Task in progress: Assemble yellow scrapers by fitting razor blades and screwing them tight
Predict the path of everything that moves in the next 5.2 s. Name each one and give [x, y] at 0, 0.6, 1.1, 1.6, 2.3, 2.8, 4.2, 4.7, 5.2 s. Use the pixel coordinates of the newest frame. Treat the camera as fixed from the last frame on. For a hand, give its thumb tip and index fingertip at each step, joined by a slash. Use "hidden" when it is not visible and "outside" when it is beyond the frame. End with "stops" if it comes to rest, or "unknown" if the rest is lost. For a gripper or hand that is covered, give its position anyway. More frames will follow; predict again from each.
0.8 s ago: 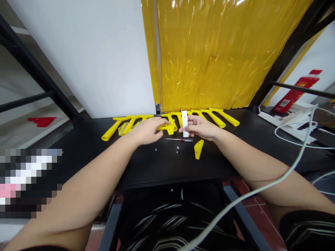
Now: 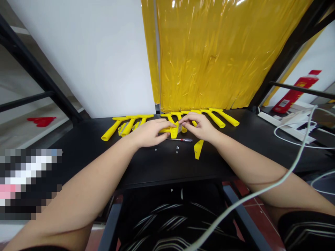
metal razor blade: [180, 128] [180, 129] [181, 129] [181, 130] [181, 130] [177, 130] [192, 168] [192, 169] [184, 147]
left hand: [168, 133]/[176, 129] [169, 133]/[177, 129] [169, 135]/[179, 132] [170, 135]/[179, 134] [170, 136]/[181, 135] [167, 135]/[177, 133] [166, 135]/[172, 129] [166, 134]/[173, 128] [166, 134]/[172, 123]
right hand: [182, 125]/[179, 125] [178, 129]/[180, 125] [179, 129]/[184, 118] [176, 129]/[182, 127] [184, 136]/[189, 135] [199, 156]/[195, 150] [200, 145]/[200, 140] [200, 185]/[186, 179] [198, 117]/[193, 118]

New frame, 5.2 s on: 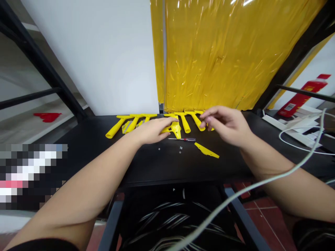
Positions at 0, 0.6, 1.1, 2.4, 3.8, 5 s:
metal razor blade: [187, 147] [180, 123] [181, 127] [181, 128] [181, 130] [182, 127]
yellow clamp plate: [206, 151] [206, 151] [206, 151] [204, 152] [184, 124] [179, 125]
left hand: [169, 133]/[176, 122] [170, 132]/[176, 119] [171, 132]/[180, 127] [172, 134]/[180, 129] [171, 135]/[176, 127] [172, 133]/[175, 131]
right hand: [204, 117]/[198, 118] [180, 127]/[185, 119] [179, 131]/[183, 126] [207, 158]/[204, 150] [186, 129]/[182, 127] [186, 124]/[185, 121]

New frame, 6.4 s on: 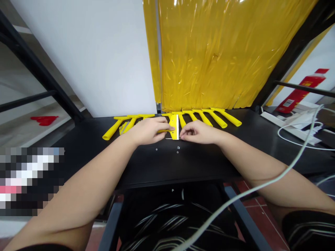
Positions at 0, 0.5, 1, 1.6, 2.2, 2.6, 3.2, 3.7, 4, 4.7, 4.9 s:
yellow clamp plate: [174, 126] [173, 129] [177, 132] [179, 130] [170, 123] [170, 124] [171, 125] [172, 124] [173, 124] stops
right hand: [181, 139]/[180, 140] [181, 153]/[181, 157] [179, 126]/[180, 126] [176, 124]/[183, 118] [169, 152]/[163, 150] [163, 155]/[155, 150] [170, 152]/[168, 156] [177, 134]/[176, 135] [176, 134]/[176, 134] [176, 132]/[181, 129] [175, 130]/[181, 124]

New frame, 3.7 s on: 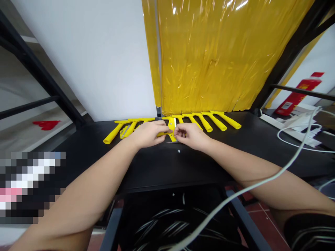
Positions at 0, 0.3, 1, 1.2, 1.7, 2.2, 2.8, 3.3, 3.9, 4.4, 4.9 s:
metal razor blade: [175, 126] [176, 126] [178, 126] [178, 125] [177, 123] [176, 123] [176, 121] [176, 119] [177, 121] [180, 129] [182, 129]
yellow clamp plate: [172, 128] [173, 127] [174, 126] [174, 125] [173, 124] [173, 124] [173, 122] [172, 120] [174, 122] [176, 129] [178, 128]
left hand: [164, 136]/[172, 133] [167, 136]/[173, 133] [168, 136]/[174, 133] [168, 135]/[173, 132] [168, 134]/[173, 131] [168, 134]/[174, 131] [169, 133]/[173, 131] [169, 131]/[173, 128] [170, 133]/[175, 129] [169, 137]/[175, 134] [169, 137]/[180, 134]
right hand: [177, 137]/[176, 138] [176, 137]/[177, 137] [176, 135]/[181, 132] [176, 134]/[181, 127] [175, 133]/[177, 130] [175, 134]/[176, 134] [176, 130]/[177, 132] [175, 128]/[176, 128] [175, 131]/[179, 128] [174, 133]/[177, 132] [175, 132]/[181, 130]

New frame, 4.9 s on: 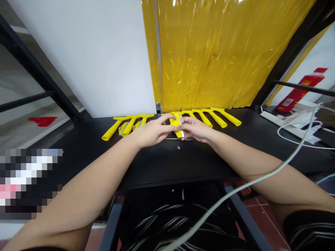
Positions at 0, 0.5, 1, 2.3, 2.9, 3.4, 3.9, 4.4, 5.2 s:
yellow scraper handle: [167, 130] [166, 129] [151, 132] [154, 140] [153, 135] stops
metal razor blade: [182, 125] [179, 122] hidden [179, 119] [173, 118] hidden hidden hidden hidden
yellow clamp plate: [177, 125] [175, 123] [164, 111] [176, 121] [170, 120] [164, 116] [164, 115] [164, 112] [164, 109]
small red-handled screwdriver: [182, 139] [182, 139] [182, 139] [182, 139] [181, 138] [185, 122] [185, 122] [184, 119] [183, 116]
left hand: [169, 133]/[179, 131] [166, 130]/[174, 130] [164, 119]/[160, 113] [173, 130]/[168, 121] [165, 125]/[162, 118] [162, 121]/[158, 115] [162, 121]/[157, 113] [163, 120]/[158, 113] [164, 118]/[157, 111]
right hand: [175, 128]/[180, 127] [177, 121]/[180, 126] [179, 149]/[177, 151] [176, 131]/[184, 128] [189, 141]/[189, 140] [190, 126]/[193, 124] [189, 127]/[192, 125] [186, 118]/[190, 125] [186, 115]/[189, 123]

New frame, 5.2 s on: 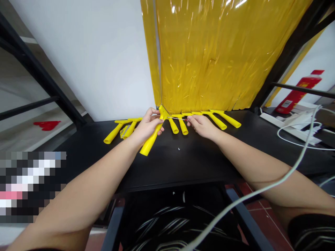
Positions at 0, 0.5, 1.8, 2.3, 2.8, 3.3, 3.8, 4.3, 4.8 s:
yellow scraper handle: [153, 136] [153, 136] [153, 135] [152, 135] [151, 137] [153, 136] [159, 144] [159, 144] [155, 137]
yellow clamp plate: [164, 112] [164, 112] [164, 111] [165, 112] [165, 115] [169, 121] [180, 131] [180, 132] [168, 119]
small red-handled screwdriver: [183, 119] [183, 118] [182, 117] [180, 119] [182, 138] [177, 136] hidden hidden hidden
left hand: [164, 121]/[158, 114] [164, 121]/[157, 114] [164, 121]/[156, 115] [165, 122]/[158, 115] [164, 124]/[160, 117] [167, 126]/[164, 122] [177, 135]/[174, 130] [178, 136]/[174, 131] [167, 124]/[164, 119]
right hand: [186, 118]/[189, 125] [184, 121]/[187, 121] [183, 117]/[191, 125] [181, 123]/[185, 129] [182, 147]/[179, 146] [177, 139]/[177, 140] [179, 127]/[178, 128] [178, 129]/[182, 124] [186, 129]/[184, 127]

